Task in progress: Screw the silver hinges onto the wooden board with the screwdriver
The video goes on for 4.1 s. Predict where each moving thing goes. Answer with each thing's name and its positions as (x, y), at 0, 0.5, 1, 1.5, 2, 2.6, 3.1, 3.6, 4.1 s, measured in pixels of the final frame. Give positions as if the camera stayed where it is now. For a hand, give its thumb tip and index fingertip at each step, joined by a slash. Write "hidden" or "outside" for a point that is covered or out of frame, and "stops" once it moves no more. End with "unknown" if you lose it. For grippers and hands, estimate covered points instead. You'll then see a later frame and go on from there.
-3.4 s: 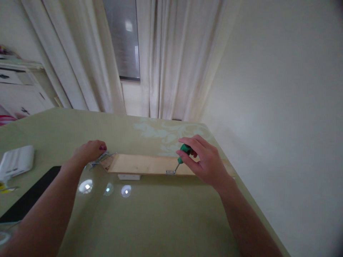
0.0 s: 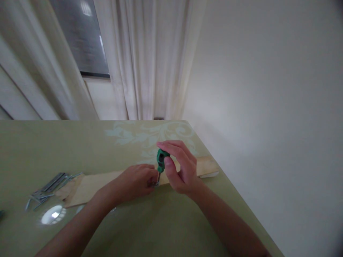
green-handled screwdriver: (161, 165) (164, 163) (159, 163) (164, 159) (173, 156) (173, 156) (170, 156) (160, 160) (157, 161)
right hand: (163, 160)/(156, 146) (164, 159)/(159, 149) (158, 164)/(158, 144) (164, 156)/(163, 138) (170, 149)/(174, 136) (171, 148)/(175, 135) (166, 149)/(170, 137) (156, 157)/(158, 146) (152, 161)/(154, 149)

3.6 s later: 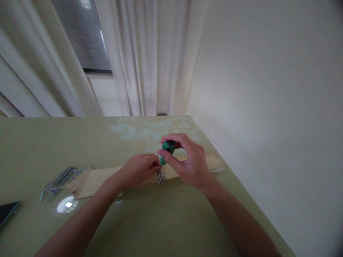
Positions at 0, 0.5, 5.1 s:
green-handled screwdriver: (165, 155) (162, 156) (165, 163)
right hand: (161, 152)/(163, 141) (157, 156)/(159, 144) (161, 160)/(162, 149)

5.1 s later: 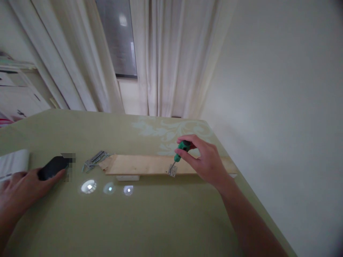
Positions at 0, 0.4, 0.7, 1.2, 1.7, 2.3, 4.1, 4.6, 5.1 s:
green-handled screwdriver: (180, 154) (180, 155) (179, 153) (182, 153) (182, 151) (197, 144) (90, 150) (98, 156) (89, 163)
small silver hinge: (173, 171) (173, 171) (173, 171) (172, 171) (170, 171) (170, 163) hidden hidden hidden
right hand: (177, 151)/(179, 142) (176, 151)/(172, 139) (167, 143)/(178, 146) (173, 149)/(181, 148) (175, 149)/(183, 150) (188, 142)/(197, 145) (172, 197)/(165, 193) (218, 178)/(213, 151) (226, 177)/(215, 159)

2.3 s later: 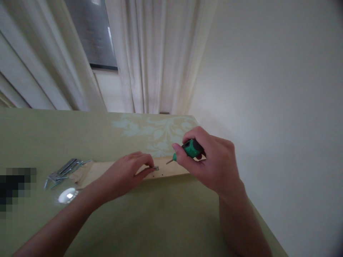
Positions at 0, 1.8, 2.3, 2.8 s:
green-handled screwdriver: (184, 153) (55, 161) (68, 166) (51, 179)
left hand: (152, 168)/(150, 171) (60, 161)/(61, 159) (70, 163)/(73, 162) (112, 171)/(116, 153)
right hand: (174, 146)/(185, 148) (161, 204)/(153, 200) (207, 174)/(202, 147) (214, 172)/(204, 155)

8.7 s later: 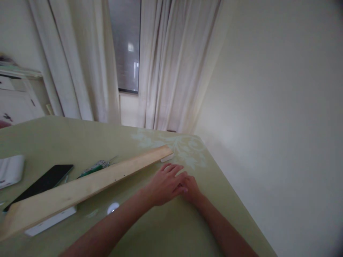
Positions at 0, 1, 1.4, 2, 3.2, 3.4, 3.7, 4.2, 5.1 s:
green-handled screwdriver: (98, 168) (98, 168) (98, 168) (98, 168) (98, 168) (98, 168) (98, 168) (96, 170) (160, 142)
long wooden board with white feet: (110, 177) (118, 173) (134, 185) (175, 171) (171, 172) stops
left hand: (187, 191)/(187, 176) (45, 221)/(60, 187) (55, 235)/(79, 194) (130, 182)/(142, 166) (124, 183)/(137, 167) (130, 167)/(135, 150) (107, 158)/(106, 158) (100, 164)/(100, 167) (146, 141)/(146, 143)
right hand: (170, 180)/(173, 176) (162, 156)/(161, 151) (187, 176)/(179, 163) (223, 187)/(216, 171) (219, 191)/(209, 171) (213, 188)/(206, 162) (158, 200)/(154, 172) (132, 226)/(136, 206) (162, 158)/(160, 152)

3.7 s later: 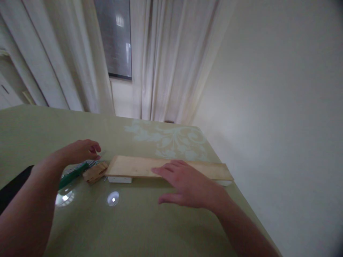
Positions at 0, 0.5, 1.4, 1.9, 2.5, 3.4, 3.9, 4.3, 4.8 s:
green-handled screwdriver: (79, 171) (79, 171) (155, 144) (202, 141) (215, 140) (201, 157) (182, 169) (179, 170) (179, 173)
small silver hinge: hidden hidden hidden hidden (100, 145) (180, 167) (170, 174) (170, 178) (169, 180)
left hand: (96, 154)/(96, 153) (88, 161)/(88, 163) (139, 136)/(139, 138) (86, 163)/(84, 161) (103, 147)/(97, 149) (180, 166)/(176, 172) (171, 171)/(169, 175) (168, 172)/(167, 176) (166, 176)/(166, 179)
right hand: (155, 208)/(150, 172) (125, 236)/(130, 210) (160, 158)/(156, 150) (209, 127)/(207, 136) (227, 124)/(214, 132) (181, 162)/(183, 164) (173, 176)/(175, 174) (172, 177)/(173, 173) (174, 176)/(172, 176)

